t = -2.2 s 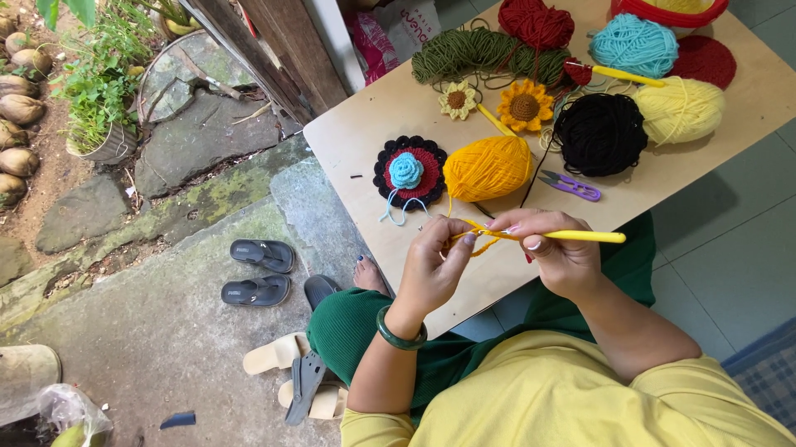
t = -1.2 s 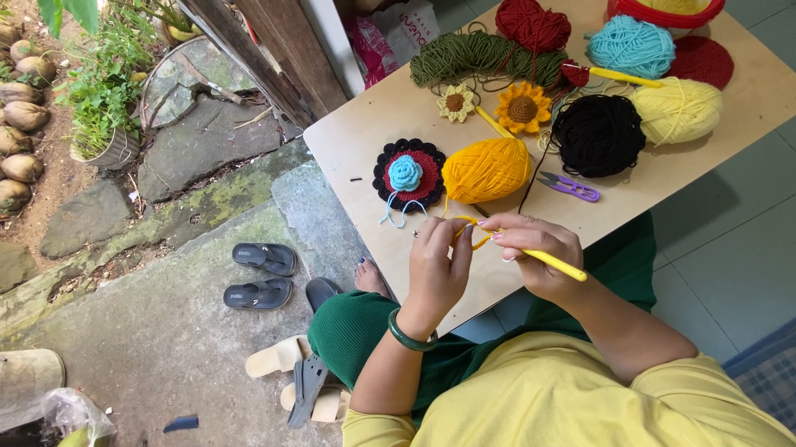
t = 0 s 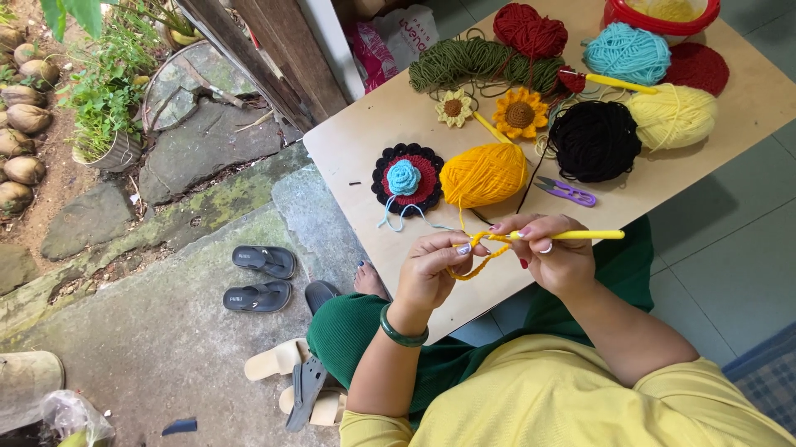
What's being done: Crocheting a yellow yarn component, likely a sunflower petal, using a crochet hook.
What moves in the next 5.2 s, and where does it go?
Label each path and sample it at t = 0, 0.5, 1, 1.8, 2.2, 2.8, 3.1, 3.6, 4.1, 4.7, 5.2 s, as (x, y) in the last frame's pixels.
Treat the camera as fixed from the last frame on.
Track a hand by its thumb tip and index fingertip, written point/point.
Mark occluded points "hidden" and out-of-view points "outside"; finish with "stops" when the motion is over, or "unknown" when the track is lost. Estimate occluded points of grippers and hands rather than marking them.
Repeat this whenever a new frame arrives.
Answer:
yellow-handled crochet hook: (557, 235) (561, 222) (559, 229) (550, 260) (545, 278) (553, 286) (572, 262) (553, 285) (561, 288) (563, 236) (535, 272)
golden yellow crochet chain piece: (481, 250) (488, 241) (489, 237) (478, 236) (477, 235) (483, 240) (489, 258) (481, 255) (487, 265) (487, 252) (474, 241)
left hand: (464, 252)/(475, 247) (472, 245)/(483, 244) (469, 237)/(475, 234) (481, 244)/(474, 233) (479, 244)/(484, 233) (471, 238)/(482, 264) (444, 257)/(483, 270) (467, 251)/(483, 256) (491, 270)/(498, 273) (468, 251)/(484, 248) (479, 250)/(474, 239)
right hand: (539, 239)/(526, 241) (546, 227)/(528, 230) (543, 229)/(526, 229) (509, 255)/(500, 249) (509, 273)/(497, 269) (521, 284)/(510, 280) (551, 267)/(533, 265) (518, 287)/(506, 285) (533, 295)/(518, 293) (543, 242)/(525, 243) (493, 267)/(486, 261)

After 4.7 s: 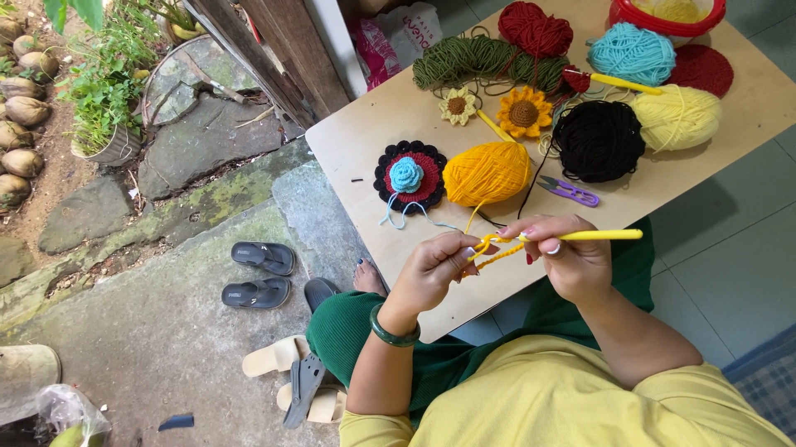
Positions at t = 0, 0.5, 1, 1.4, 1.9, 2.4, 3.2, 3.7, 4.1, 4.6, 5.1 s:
yellow-handled crochet hook: (567, 236) (539, 271) (543, 262) (544, 248) (543, 265) (547, 228) (550, 231) (548, 248) (565, 221) (556, 211) (537, 208)
golden yellow crochet chain piece: (490, 251) (477, 239) (477, 253) (484, 248) (481, 247) (495, 236) (483, 225) (476, 235) (490, 228) (492, 251) (497, 246)
left hand: (470, 250)/(487, 247) (482, 249)/(476, 237) (474, 247)/(477, 235) (474, 245)/(479, 234) (482, 243)/(485, 234) (484, 230)/(484, 225) (476, 230)/(475, 235) (472, 241)/(470, 247) (486, 234)/(485, 236) (487, 263)/(488, 262) (488, 252)/(489, 250)
right hand: (546, 241)/(528, 242) (496, 266)/(489, 259) (506, 262)/(493, 253) (512, 249)/(501, 241) (504, 257)/(499, 246) (523, 223)/(514, 217) (520, 224)/(512, 220) (507, 244)/(503, 241) (542, 217)/(529, 220) (539, 220)/(525, 223) (535, 202)/(518, 210)

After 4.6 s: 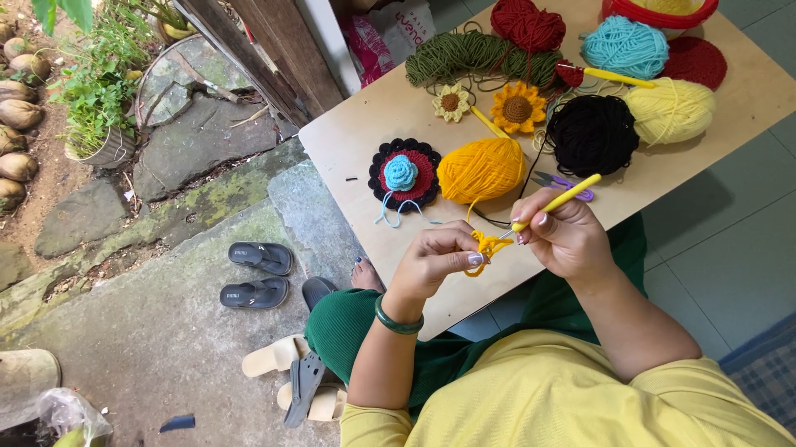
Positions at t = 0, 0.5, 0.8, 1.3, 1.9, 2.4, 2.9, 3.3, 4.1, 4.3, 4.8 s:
yellow-handled crochet hook: (551, 206) (532, 203) (524, 208) (552, 208) (544, 213) (528, 217) (537, 226) (544, 247) (579, 195) (574, 191) (568, 202)
golden yellow crochet chain piece: (488, 247) (492, 243) (492, 240) (489, 235) (488, 239) (490, 241) (479, 228) (490, 253) (508, 216) (510, 211) (501, 223)
left hand: (482, 259)/(484, 258) (483, 249)/(484, 246) (485, 245)/(484, 245) (482, 242)/(480, 244) (483, 244)/(479, 250) (487, 246)/(483, 253) (485, 232)/(480, 214) (493, 259)/(490, 251) (470, 230)/(467, 210) (461, 222)/(461, 205) (444, 221)/(454, 204)
right hand: (534, 215)/(520, 219) (530, 197)/(513, 206) (527, 199)/(510, 207) (547, 209)/(529, 210) (536, 214)/(520, 216) (526, 211)/(514, 209) (519, 228)/(513, 218) (516, 252)/(505, 249) (566, 196)/(566, 192) (572, 192)/(566, 189) (555, 202)/(549, 202)

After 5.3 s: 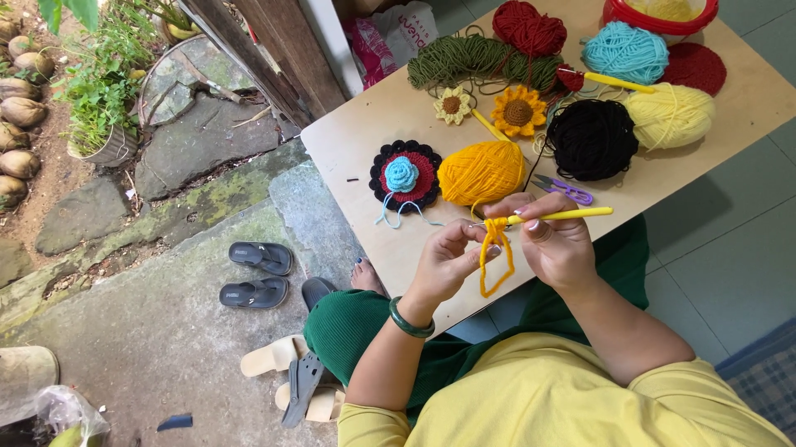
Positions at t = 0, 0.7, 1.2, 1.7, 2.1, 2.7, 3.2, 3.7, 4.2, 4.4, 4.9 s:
yellow-handled crochet hook: (547, 217) (548, 210) (540, 222) (539, 232) (541, 230) (539, 235) (546, 232) (552, 228) (541, 258) (544, 247) (550, 238)
golden yellow crochet chain piece: (496, 248) (498, 237) (491, 231) (488, 235) (488, 238) (492, 242) (480, 241) stops
left hand: (496, 252)/(492, 240) (487, 240)/(492, 228) (462, 224)/(470, 213) (481, 236)/(472, 235) (475, 249)/(463, 217) (492, 246)/(490, 225) (484, 239)/(481, 229) (481, 243)/(472, 229) (481, 242)/(468, 232) (475, 247)/(461, 212) (479, 234)/(480, 223)
right hand: (529, 219)/(522, 222) (540, 216)/(532, 216) (518, 226)/(509, 224) (521, 232)/(512, 228) (520, 231)/(513, 230) (516, 236)/(507, 238) (525, 231)/(514, 236) (528, 234)/(517, 235) (506, 255)/(505, 255) (516, 248)/(507, 244) (522, 237)/(517, 234)

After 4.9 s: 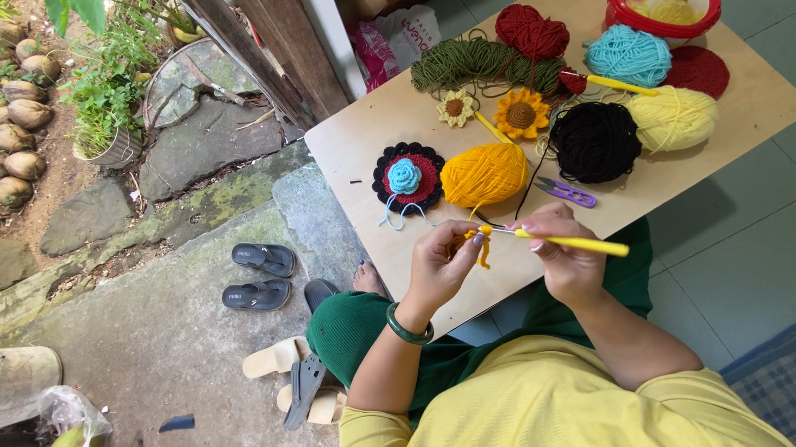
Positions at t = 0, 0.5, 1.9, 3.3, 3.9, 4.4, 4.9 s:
yellow-handled crochet hook: (555, 240) (541, 263) (559, 194) (548, 208) (561, 220) (582, 210) (604, 201)
golden yellow crochet chain piece: (481, 241) (472, 238) (514, 233) (504, 254) (503, 244) (516, 235) (506, 228)
left hand: (483, 235)/(484, 224) (476, 237)/(474, 228) (486, 245)/(489, 235) (482, 248)/(481, 242) (486, 243)/(481, 238) (461, 238)/(463, 233) (422, 222)/(449, 221)
right hand: (527, 239)/(521, 235) (506, 256)/(504, 254) (567, 193)/(550, 189) (533, 219)/(518, 218) (545, 222)/(527, 220) (567, 208)/(552, 208) (599, 204)/(577, 199)

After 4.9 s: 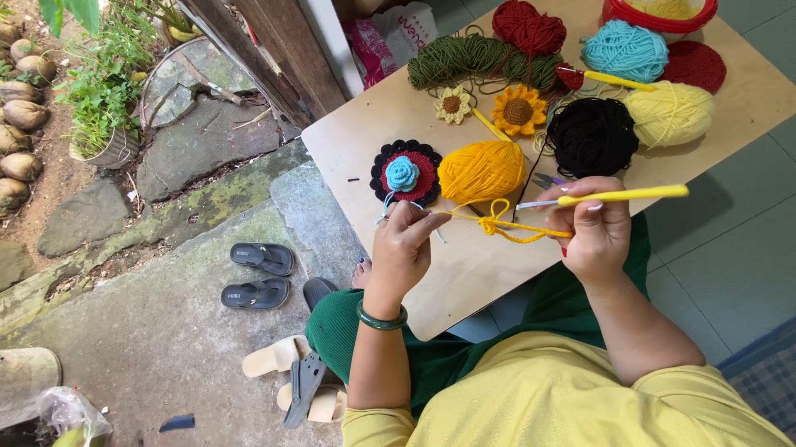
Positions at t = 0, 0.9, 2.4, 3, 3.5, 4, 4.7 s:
yellow-handled crochet hook: (602, 197) (544, 192) (497, 241) (515, 236) (508, 249) (563, 206) (575, 197)
golden yellow crochet chain piece: (505, 225) (444, 201) (469, 219) (468, 230) (461, 237) (499, 227) (506, 220)
left hand: (420, 220)/(447, 219) (432, 213)/(437, 193) (473, 230)/(460, 192) (442, 216)/(436, 186) (428, 204)/(418, 185) (445, 212)/(443, 197) (432, 222)/(435, 224)
right hand: (597, 200)/(575, 195) (523, 198)/(508, 199) (473, 226)/(477, 221) (482, 228)/(480, 230) (478, 242)/(476, 253) (523, 205)/(525, 221) (535, 194)/(535, 206)

